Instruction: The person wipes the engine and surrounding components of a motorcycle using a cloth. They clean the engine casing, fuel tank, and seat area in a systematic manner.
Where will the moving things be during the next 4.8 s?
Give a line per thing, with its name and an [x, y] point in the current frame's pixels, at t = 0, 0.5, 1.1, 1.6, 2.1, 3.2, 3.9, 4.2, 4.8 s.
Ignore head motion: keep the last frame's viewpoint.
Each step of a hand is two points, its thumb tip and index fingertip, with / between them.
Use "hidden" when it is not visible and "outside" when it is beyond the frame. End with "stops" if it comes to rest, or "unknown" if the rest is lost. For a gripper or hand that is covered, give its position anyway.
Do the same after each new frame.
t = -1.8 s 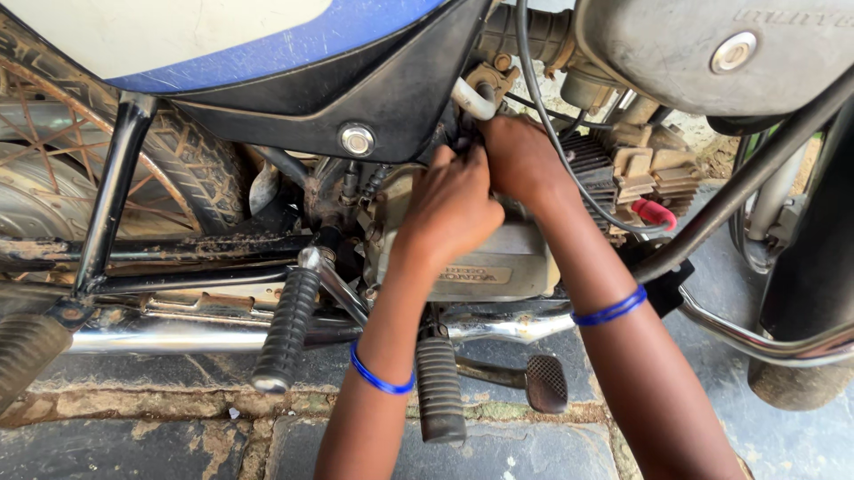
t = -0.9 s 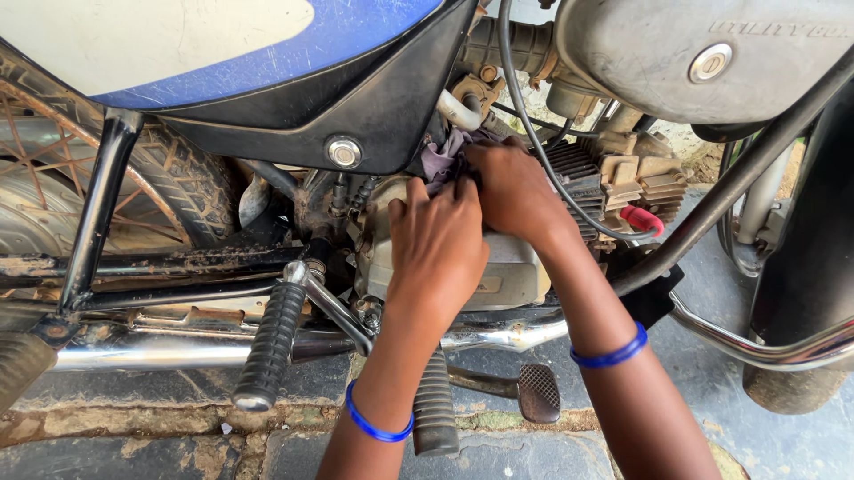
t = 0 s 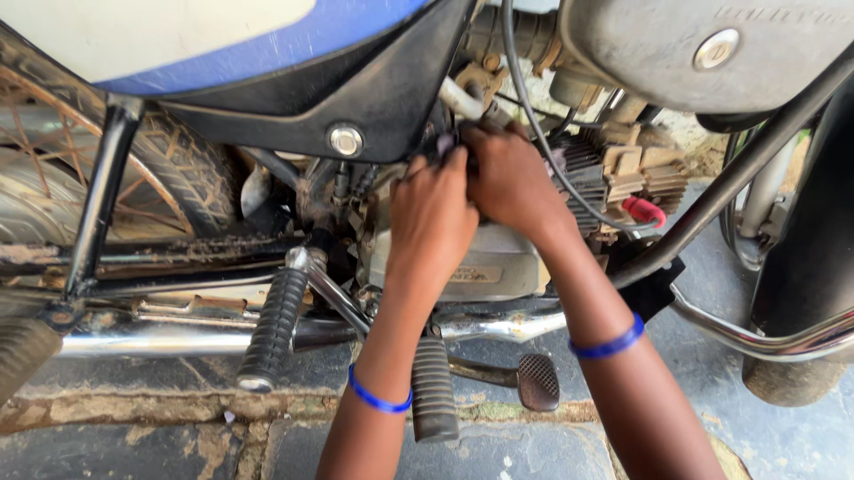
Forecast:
pale purple cloth: [451, 144] [457, 91] [467, 70] outside outside outside outside outside [543, 7]
left hand: [460, 203]/[458, 149] [445, 169]/[464, 112] [458, 166]/[470, 106] [481, 102]/[504, 20] [518, 29]/outside [639, 72]/outside [744, 16]/outside [610, 22]/outside [489, 123]/[498, 111]
right hand: [460, 161]/[459, 139] [466, 146]/[477, 58] [468, 140]/[484, 79] [510, 57]/outside [546, 17]/outside outside outside outside [545, 84]/[522, 46]

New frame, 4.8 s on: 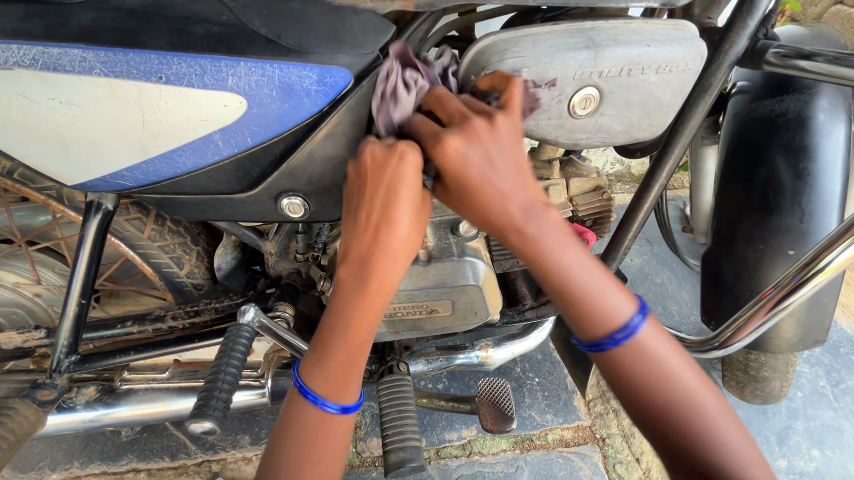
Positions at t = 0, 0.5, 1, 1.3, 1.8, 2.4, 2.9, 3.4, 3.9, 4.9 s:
pale purple cloth: [427, 88] [435, 52] [437, 128] [390, 72] [414, 152] [393, 160] [423, 203] [404, 187] [434, 161] [429, 166]
left hand: [406, 177]/[414, 166] [408, 141]/[384, 62] [428, 189]/[427, 139] [401, 171]/[394, 112] [414, 222]/[399, 186] [394, 219]/[377, 199] [417, 266]/[408, 253] [406, 245]/[404, 227] [412, 230]/[411, 197] [412, 233]/[412, 213]
right hand: [439, 145]/[410, 120] [414, 97]/[410, 34] [466, 185]/[443, 153] [404, 155]/[399, 97] [422, 228]/[407, 186] [403, 233]/[384, 180] [433, 266]/[419, 229] [412, 216]/[408, 202] [427, 200]/[428, 143] [424, 220]/[412, 184]

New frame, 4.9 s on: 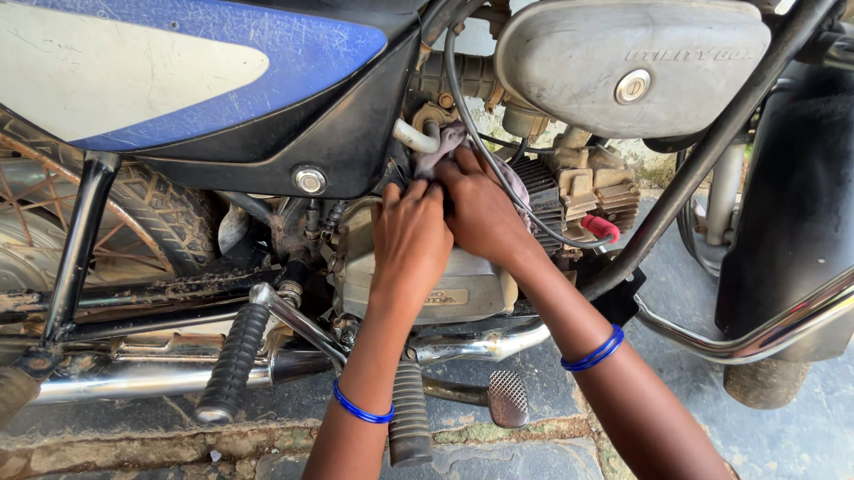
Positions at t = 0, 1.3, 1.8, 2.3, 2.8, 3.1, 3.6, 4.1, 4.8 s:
pale purple cloth: [456, 149] [459, 150] [446, 165] [467, 174] [462, 171] [457, 170] [447, 166] [471, 168] [470, 161]
left hand: [435, 219]/[435, 198] [424, 224]/[429, 190] [420, 213]/[420, 192] [422, 215]/[419, 187] [421, 212]/[421, 178] [425, 221]/[422, 171] [424, 213]/[426, 176] [425, 212]/[429, 169] [429, 209]/[432, 171]
right hand: [447, 206]/[436, 168] [439, 185]/[453, 151] [449, 201]/[431, 182] [435, 197]/[423, 177] [441, 198]/[434, 172] [431, 185]/[433, 174] [437, 191]/[434, 175] [439, 181]/[451, 181] [452, 183]/[466, 158]

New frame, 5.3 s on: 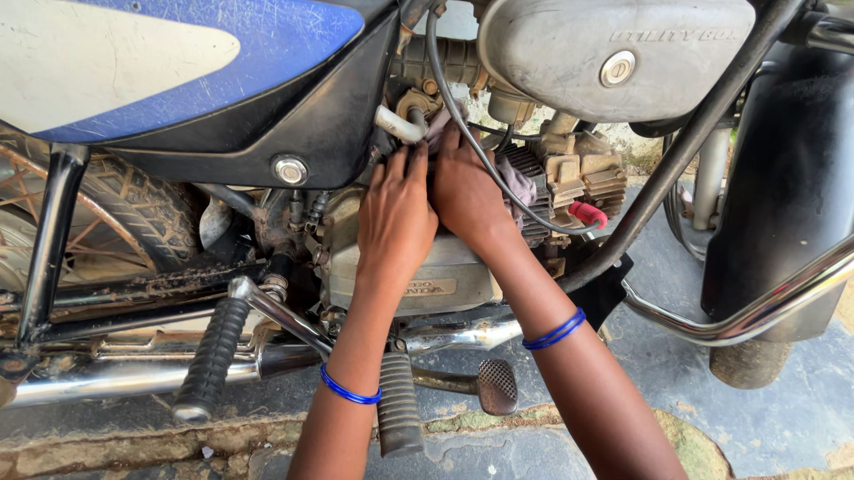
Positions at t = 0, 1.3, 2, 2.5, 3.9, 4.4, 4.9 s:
pale purple cloth: [467, 152] [425, 171] [421, 179] [403, 169] [420, 196] [402, 214] [414, 199]
left hand: [411, 199]/[415, 144] [405, 208]/[399, 158] [406, 218]/[406, 188] [387, 206]/[396, 177] [388, 229]/[400, 201] [361, 235]/[375, 209] [379, 235]/[392, 194]
right hand: [437, 162]/[457, 120] [439, 200]/[427, 170] [430, 203]/[419, 175] [421, 185]/[409, 153] [435, 224]/[424, 192] [404, 249]/[399, 220] [418, 240]/[408, 203]

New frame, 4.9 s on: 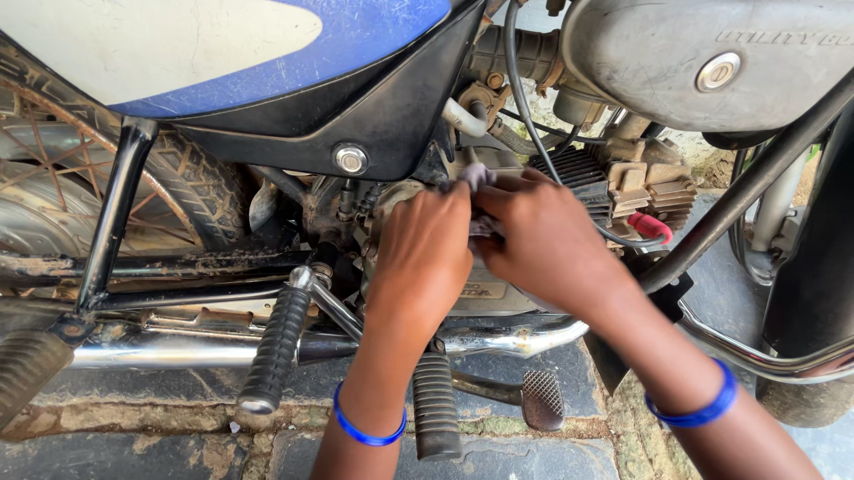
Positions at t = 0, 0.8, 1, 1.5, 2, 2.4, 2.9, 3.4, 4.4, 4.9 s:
pale purple cloth: [480, 197] [495, 149] [491, 155] [498, 150] [500, 156] [493, 151] [513, 161] [513, 158] [474, 167] [469, 180]
left hand: [441, 232]/[456, 190] [474, 204]/[477, 164] [467, 206]/[467, 194] [467, 203]/[472, 180] [462, 201]/[473, 178] [472, 194]/[472, 186] [469, 191]/[470, 185] [470, 200]/[468, 185] [463, 231]/[452, 216] [472, 265]/[444, 225]
right hand: [482, 241]/[475, 201] [494, 173]/[493, 160] [491, 194]/[493, 170] [494, 188]/[498, 182] [491, 191]/[497, 188] [487, 175]/[484, 168] [483, 173]/[477, 167] [474, 169]/[467, 159] [449, 196]/[463, 189] [441, 214]/[454, 200]

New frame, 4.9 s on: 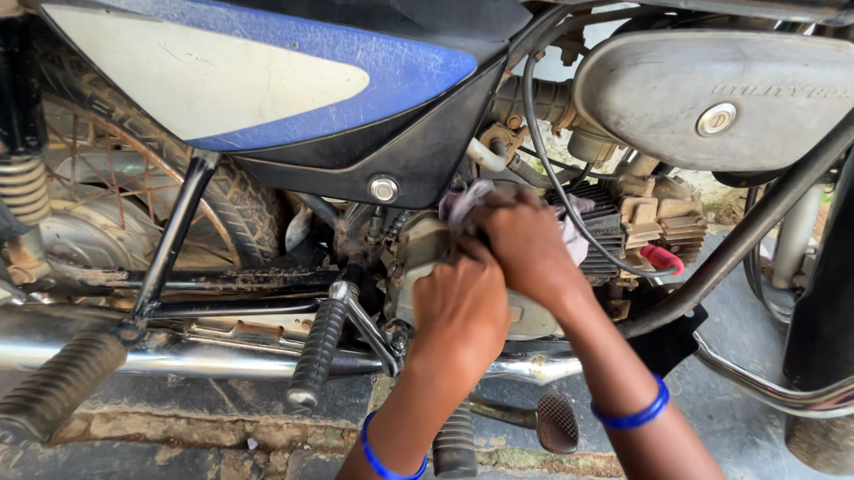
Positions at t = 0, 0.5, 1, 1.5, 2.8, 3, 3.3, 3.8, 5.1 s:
pale purple cloth: [487, 208] [473, 227] [479, 230] [495, 220] [525, 205] [580, 231] [610, 275] [627, 267] [642, 285]
left hand: [487, 286]/[462, 248] [428, 278]/[424, 277] [419, 267]/[419, 275] [433, 256]/[432, 264] [505, 256]/[512, 251] [556, 274]/[563, 270] [592, 315]/[592, 312] [631, 325]/[654, 288] [612, 315]/[624, 297]
right hand: [459, 238]/[472, 225] [433, 246]/[418, 231] [437, 251]/[418, 227] [452, 240]/[432, 218] [531, 259]/[531, 227] [580, 278]/[585, 244] [600, 307]/[614, 290] [583, 303]/[595, 290] [634, 300]/[650, 296]

